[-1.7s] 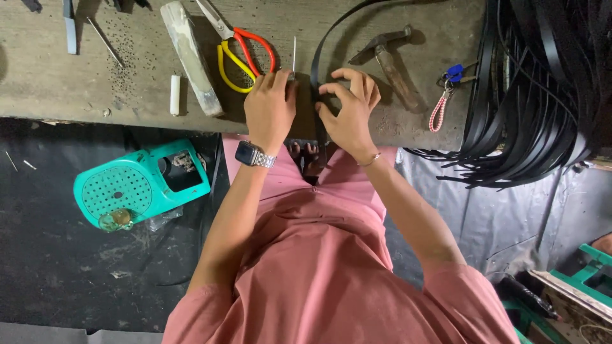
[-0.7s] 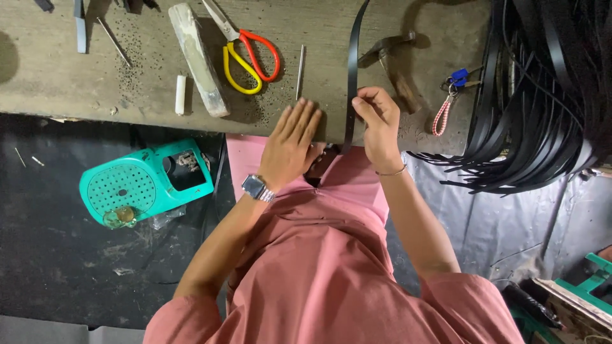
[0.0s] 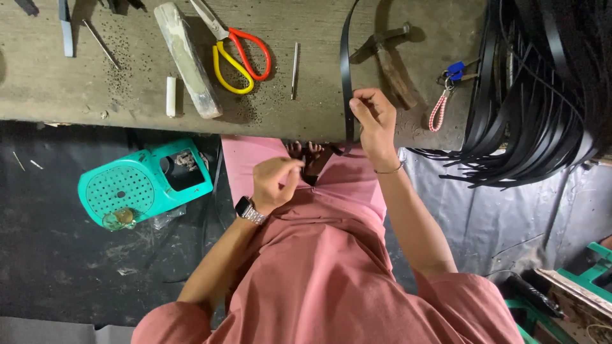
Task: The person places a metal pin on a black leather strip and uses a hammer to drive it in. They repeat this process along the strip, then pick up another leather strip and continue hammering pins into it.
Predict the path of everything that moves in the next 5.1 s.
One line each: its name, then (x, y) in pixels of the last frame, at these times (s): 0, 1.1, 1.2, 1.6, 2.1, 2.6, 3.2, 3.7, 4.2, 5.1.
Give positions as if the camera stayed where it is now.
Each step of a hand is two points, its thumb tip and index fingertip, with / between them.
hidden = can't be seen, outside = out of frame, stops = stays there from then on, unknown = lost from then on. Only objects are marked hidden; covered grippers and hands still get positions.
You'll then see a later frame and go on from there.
black leather strip: (345, 69) (364, 60) (369, 57) (388, 69) (406, 68) (410, 68) (414, 67) (413, 72) (402, 38) (378, 110)
left hand: (296, 170)/(302, 166) (330, 168)/(329, 156) (330, 167)/(335, 152) (329, 168)/(331, 164) (323, 164)/(324, 160) (320, 161)/(328, 159) (324, 159)/(331, 154) (323, 161)/(329, 158) (354, 170)/(365, 142) (198, 116)/(193, 110)
right hand: (353, 100)/(351, 97) (376, 41)/(373, 36) (375, 44)/(369, 32) (394, 40)/(388, 45) (436, 46)/(404, 55) (439, 47)/(407, 33) (448, 44)/(418, 32) (435, 39)/(422, 37) (352, 129)/(343, 126) (539, 110)/(525, 115)

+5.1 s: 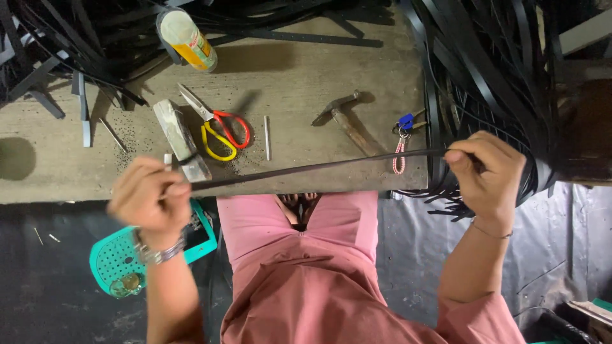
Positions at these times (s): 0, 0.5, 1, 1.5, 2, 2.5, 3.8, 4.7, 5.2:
black leather strip: (320, 166) (278, 99) hidden hidden hidden hidden hidden hidden hidden
black leather strip: hidden hidden hidden hidden hidden (461, 198) (458, 200) (483, 272) (383, 150)
right hand: (451, 152)/(449, 155) (490, 70)/(485, 86) outside (444, 172)/(441, 169) (444, 202)/(457, 198) (458, 207)/(456, 212) (465, 196)/(454, 185) (579, 276)/(570, 272) (547, 103)/(516, 118)

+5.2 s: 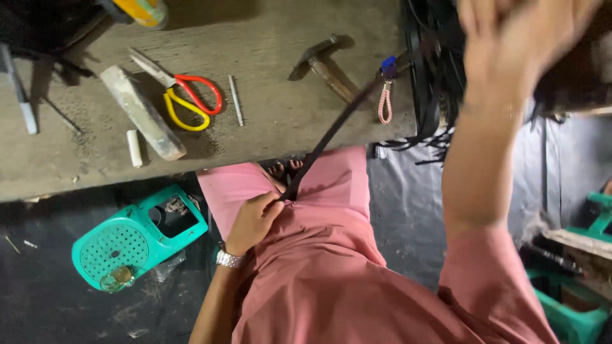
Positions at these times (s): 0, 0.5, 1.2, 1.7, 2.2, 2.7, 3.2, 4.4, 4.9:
black leather strip: (368, 88) (266, 59) (269, 91) (270, 95) (274, 98) stops
metal punch pin: (236, 100) (236, 100) (236, 100) (237, 97) (247, 87) (234, 92) (252, 103) (265, 108) (274, 114)
left hand: (281, 203)/(275, 209) (286, 163)/(286, 162) (291, 165)/(288, 176) (240, 110)/(232, 115) (247, 101)/(247, 93) (248, 105)/(243, 94) (262, 104)/(262, 102) (273, 111)/(272, 110) (279, 117)/(278, 122)

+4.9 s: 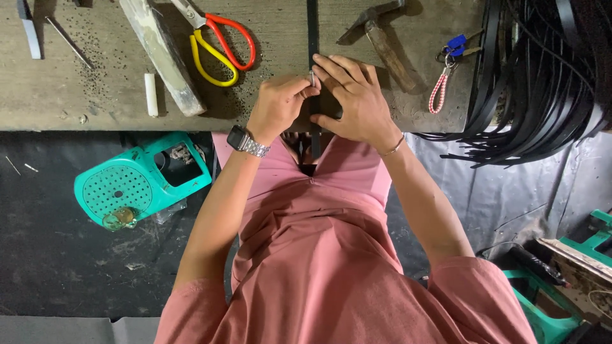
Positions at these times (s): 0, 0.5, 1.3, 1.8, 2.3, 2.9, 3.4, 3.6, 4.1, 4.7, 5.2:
metal punch pin: (313, 82) (317, 93) (313, 90) (316, 89) (288, 69) (308, 75) (311, 77) (314, 84) stops
wooden-handled hammer: (384, 48) (385, 49) (355, 100) (392, 58) (400, 56) (400, 56) (400, 56) (400, 56) (376, 99) (371, 81) (403, 50)
left hand: (317, 87)/(316, 92) (316, 94)/(320, 95) (317, 93)/(316, 96) (320, 90)/(316, 97) (300, 69)/(305, 75) (316, 78)/(317, 79) (318, 81)/(316, 88) (316, 86)/(318, 91) (313, 88)/(316, 94) stops
right hand: (311, 117)/(316, 70) (382, 62)/(396, 52) (356, 130)/(372, 124) (384, 72)/(391, 49) (311, 111)/(316, 79) (310, 115)/(319, 76) (312, 114)/(321, 77) (358, 78)/(376, 53) (358, 111)/(372, 100) (359, 98)/(371, 77) (338, 91)/(336, 63)

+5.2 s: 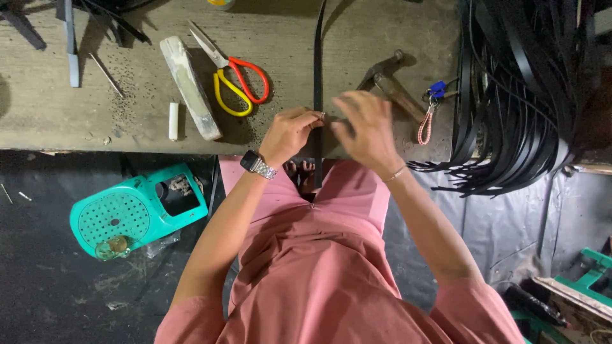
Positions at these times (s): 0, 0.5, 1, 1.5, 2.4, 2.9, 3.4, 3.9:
metal punch pin: (321, 117) (306, 100) (311, 103) (316, 107) (320, 114) (321, 113) (318, 108) (306, 100)
wooden-handled hammer: (394, 92) (394, 92) (394, 92) (394, 92) (384, 122) (395, 88) stops
left hand: (314, 118)/(321, 122) (313, 101)/(315, 106) (316, 107)/(320, 111) (320, 111)/(321, 118) (319, 115)/(320, 120) (318, 115)/(322, 120) (319, 113)/(319, 119) (312, 102)/(315, 107)
right hand: (340, 121)/(338, 98) (310, 142)/(320, 103) (309, 142)/(321, 104) (320, 131)/(334, 99) (372, 137)/(379, 131) (386, 95)/(401, 86) (314, 131)/(318, 100) (309, 141)/(319, 106)

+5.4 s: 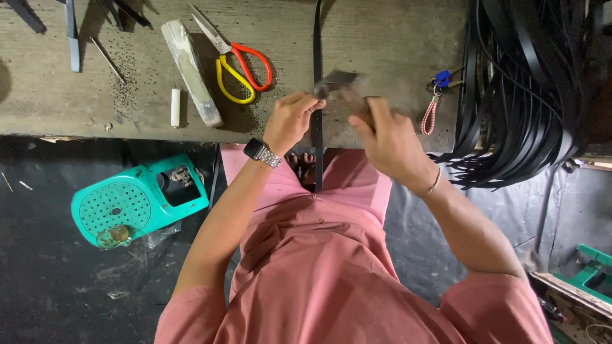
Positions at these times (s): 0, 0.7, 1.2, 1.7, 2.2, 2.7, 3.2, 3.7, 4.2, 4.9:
metal punch pin: (320, 101) (322, 99) (315, 91) (308, 87) (312, 87) (321, 93) (320, 95) (321, 92) (314, 90) (308, 88)
wooden-handled hammer: (357, 105) (391, 73) (390, 76) (390, 76) (390, 76) (388, 75) (365, 97) (387, 75) (392, 73) (392, 73)
left hand: (321, 102)/(320, 107) (322, 104)/(325, 102) (316, 95)/(319, 104) (314, 89)/(318, 94) (315, 91)/(321, 95) (314, 97)/(322, 100) (321, 98)/(320, 103) (318, 98)/(321, 102) (316, 94)/(319, 101) (311, 91)/(317, 96)
right hand: (351, 121)/(367, 112) (384, 81)/(399, 67) (317, 117)/(322, 93) (313, 127)/(322, 93) (313, 128)/(323, 95) (382, 86)/(397, 81) (356, 112)/(374, 118) (376, 86)/(391, 73) (312, 119)/(318, 87) (307, 133)/(319, 97)

